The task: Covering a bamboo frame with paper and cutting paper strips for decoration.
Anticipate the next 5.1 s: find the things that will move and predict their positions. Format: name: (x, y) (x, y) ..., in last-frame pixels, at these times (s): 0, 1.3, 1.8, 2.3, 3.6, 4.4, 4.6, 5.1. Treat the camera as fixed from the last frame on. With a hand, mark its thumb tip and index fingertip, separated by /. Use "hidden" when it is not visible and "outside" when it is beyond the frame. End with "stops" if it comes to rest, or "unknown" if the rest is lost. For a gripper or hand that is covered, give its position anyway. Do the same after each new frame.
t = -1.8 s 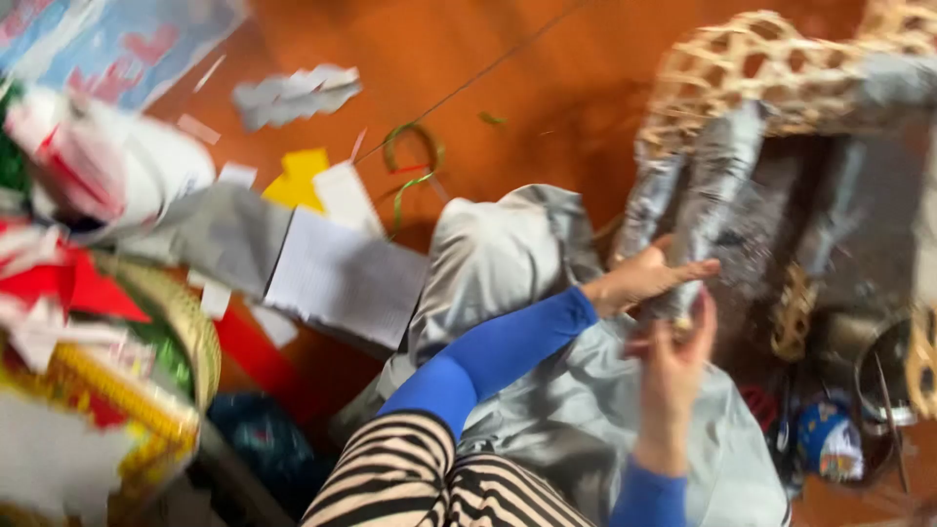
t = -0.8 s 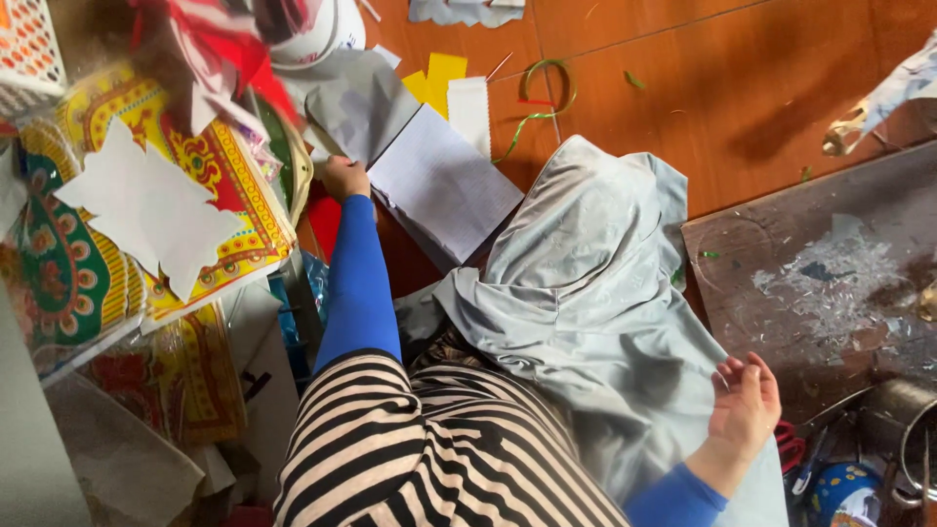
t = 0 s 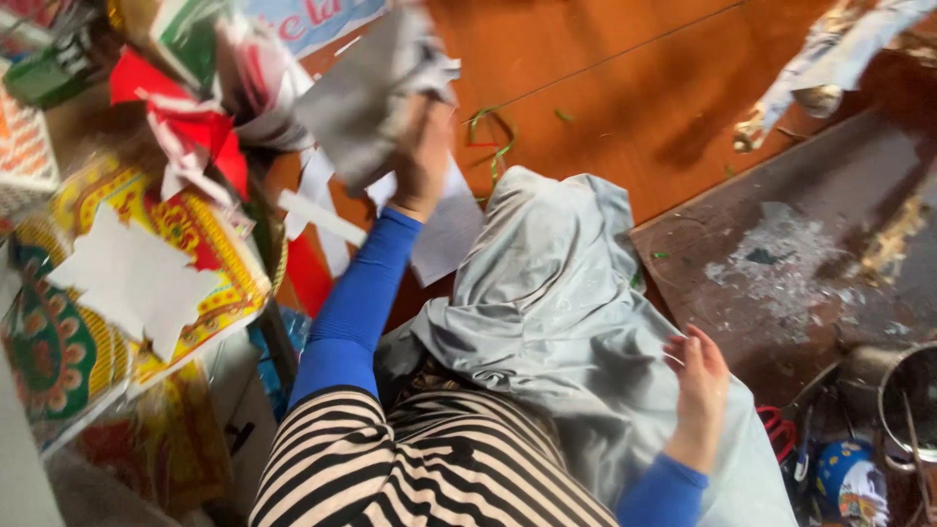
grey patterned paper sheet: (366, 95) (709, 255) (716, 244) (734, 235) stops
wooden glue brush stick: (912, 427) (912, 427) (931, 459) (878, 417) (805, 341) (784, 276) (844, 359) (765, 327)
left hand: (445, 122)/(444, 98) (630, 176)/(629, 163) (644, 167)/(636, 127) (675, 160)/(704, 144) (652, 305)/(694, 284) (653, 287)/(693, 276) stops
right hand: (693, 339)/(687, 326) (750, 349)/(749, 355) (900, 470)/(908, 455) (833, 451)/(835, 438) (751, 380)/(776, 367) (731, 325)/(756, 297) (789, 393)/(817, 376) (723, 371)/(749, 348)

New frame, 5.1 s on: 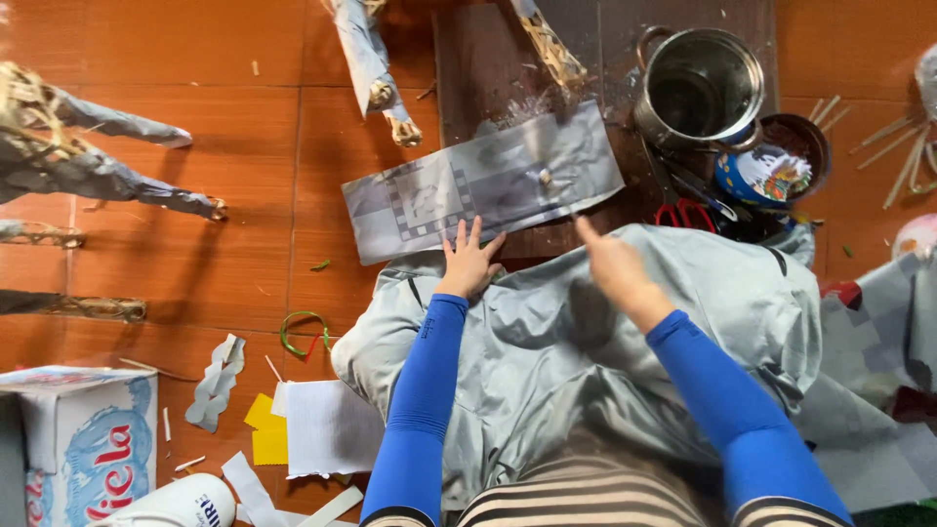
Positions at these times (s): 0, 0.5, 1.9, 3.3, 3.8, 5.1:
wooden glue brush stick: (565, 205) (686, 140) (419, 238) (474, 251) (506, 191) (719, 134)
left hand: (500, 268)/(504, 232) (491, 269)/(490, 239) (481, 266)/(482, 265) (435, 246)/(416, 247) (430, 240)/(412, 244) (417, 234)/(411, 225)
right hand: (603, 247)/(589, 214) (689, 163)/(687, 148) (443, 244)/(427, 236) (514, 264)/(502, 257) (536, 223)/(522, 203) (731, 158)/(738, 153)

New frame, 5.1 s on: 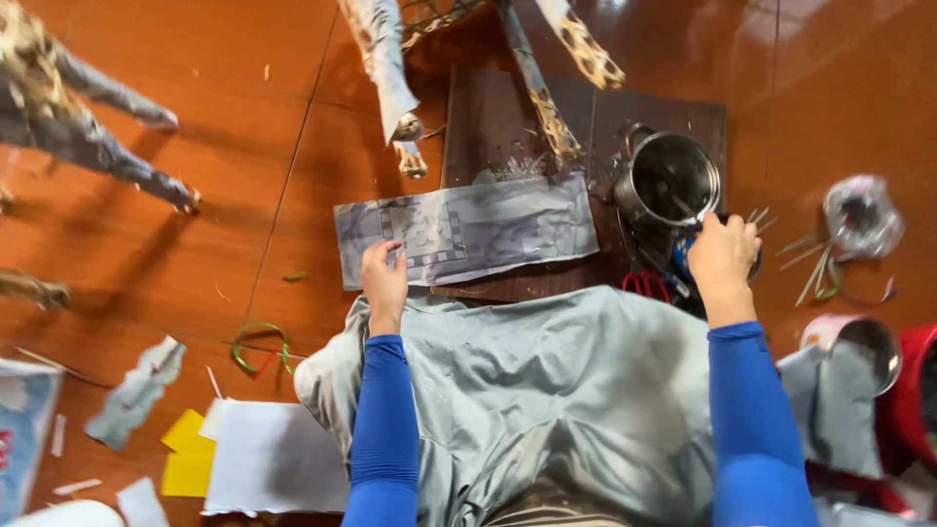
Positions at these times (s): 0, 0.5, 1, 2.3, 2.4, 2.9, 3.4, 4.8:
woven bamboo horse frame: (425, 18) outside (290, 60) (571, 169) (572, 168) (607, 144) (591, 128) (754, 150)
wooden glue brush stick: (688, 208) (684, 226) stops
left hand: (402, 254)/(396, 245) (393, 244)/(389, 237) (405, 232)/(399, 222) (479, 275)/(479, 267) (480, 275)/(480, 268) (492, 273)/(490, 252) (487, 277)/(486, 268) (361, 260)/(346, 256)
right hand: (698, 230)/(703, 227) (367, 98)/(405, 54) (392, 197)/(395, 106) (550, 280)/(549, 267) (550, 278)/(548, 263) (620, 177)/(605, 174) (600, 138)/(594, 127) (592, 162)/(580, 152)

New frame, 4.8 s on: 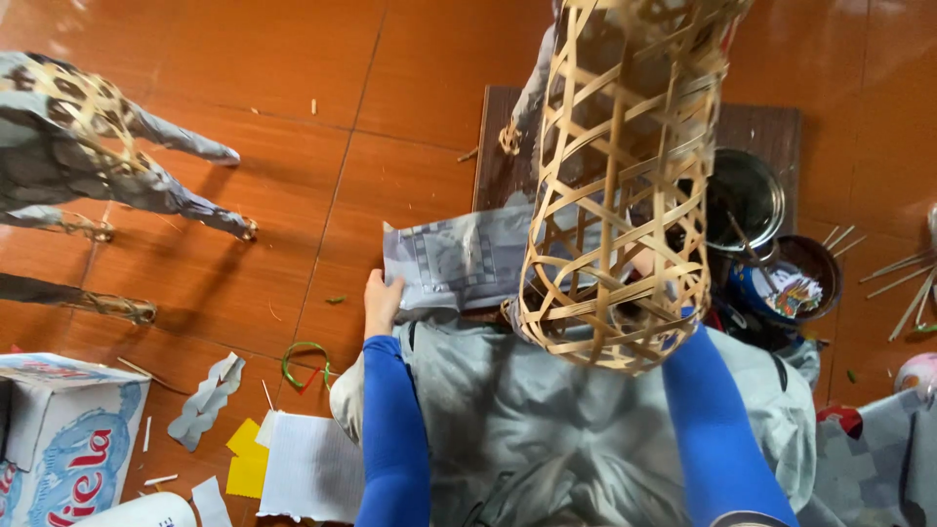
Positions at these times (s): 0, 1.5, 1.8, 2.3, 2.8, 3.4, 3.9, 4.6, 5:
grey patterned paper sheet: (490, 256) (450, 287) (470, 294) (467, 310) (540, 242) (636, 278) (602, 301) (601, 314) (618, 310)
left hand: (402, 276)/(389, 273) (378, 350)/(392, 315) (421, 344)/(439, 318) (448, 278)/(472, 245) (514, 271)/(528, 219) (574, 309)/(610, 260) (587, 313)/(593, 253) (583, 328)/(593, 267) (571, 309)/(588, 285)
right hand: (626, 175)/(614, 163) (764, 360)/(768, 309) (749, 340)/(755, 291) (735, 332)/(745, 286) (672, 274)/(689, 214) (655, 278)/(623, 241) (620, 346)/(604, 260) (603, 377)/(587, 279) (582, 432)/(579, 388)

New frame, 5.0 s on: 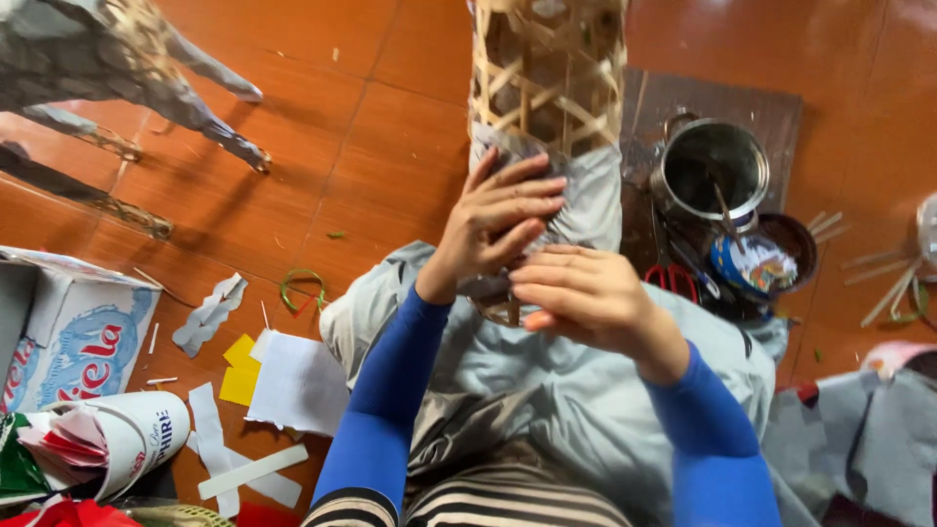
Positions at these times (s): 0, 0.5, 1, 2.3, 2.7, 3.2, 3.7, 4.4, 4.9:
woven bamboo horse frame: (546, 95) (546, 95) (546, 95) (546, 95) (546, 95) (561, 106) (529, 37) (461, 106) (458, 104)
grey patterned paper sheet: (571, 205) (566, 213) (568, 215) (543, 208) (549, 193) (556, 235) (618, 148) (578, 134) (578, 137)
left hand: (535, 219)/(556, 203) (527, 220)/(559, 201) (526, 220)/(559, 202) (522, 318)/(532, 308) (524, 315)/(538, 294) (495, 139)/(460, 88) (427, 93)/(411, 86) (390, 191)/(365, 170) (386, 197)/(372, 183)
right hand: (524, 315)/(527, 277) (576, 323)/(598, 292) (566, 334)/(561, 323) (522, 243)/(554, 165) (517, 261)/(525, 208) (536, 371)/(529, 361) (586, 243)/(564, 245) (540, 227)/(549, 206) (535, 237)/(543, 208)

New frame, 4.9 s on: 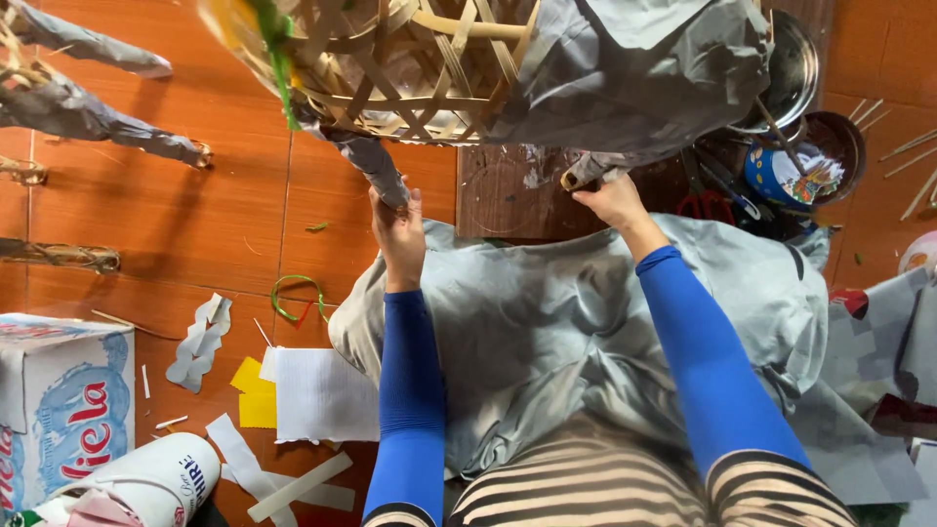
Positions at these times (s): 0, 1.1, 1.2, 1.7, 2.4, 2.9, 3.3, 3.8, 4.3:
woven bamboo horse frame: (498, 66) (506, 44) (501, 47) (502, 53) (481, 45) (511, 47) (530, 48) (522, 47) (505, 49)
grey patterned paper sheet: (637, 81) (652, 43) (653, 42) (659, 45) (617, 63) (636, 68) (657, 75) (646, 69) (644, 67)
left hand: (417, 191)/(395, 176) (421, 184)/(406, 171) (422, 184)/(409, 172) (422, 185)/(406, 175) (423, 221)/(364, 196) (419, 223)/(378, 197) (413, 221)/(388, 197) stops
right hand: (573, 193)/(577, 158) (616, 78)/(608, 69) (609, 65)/(602, 55) (601, 83)/(592, 71) (678, 137)/(687, 111) (622, 215)/(620, 198) (601, 208)/(598, 200) (581, 192)/(583, 173) (588, 197)/(594, 196)

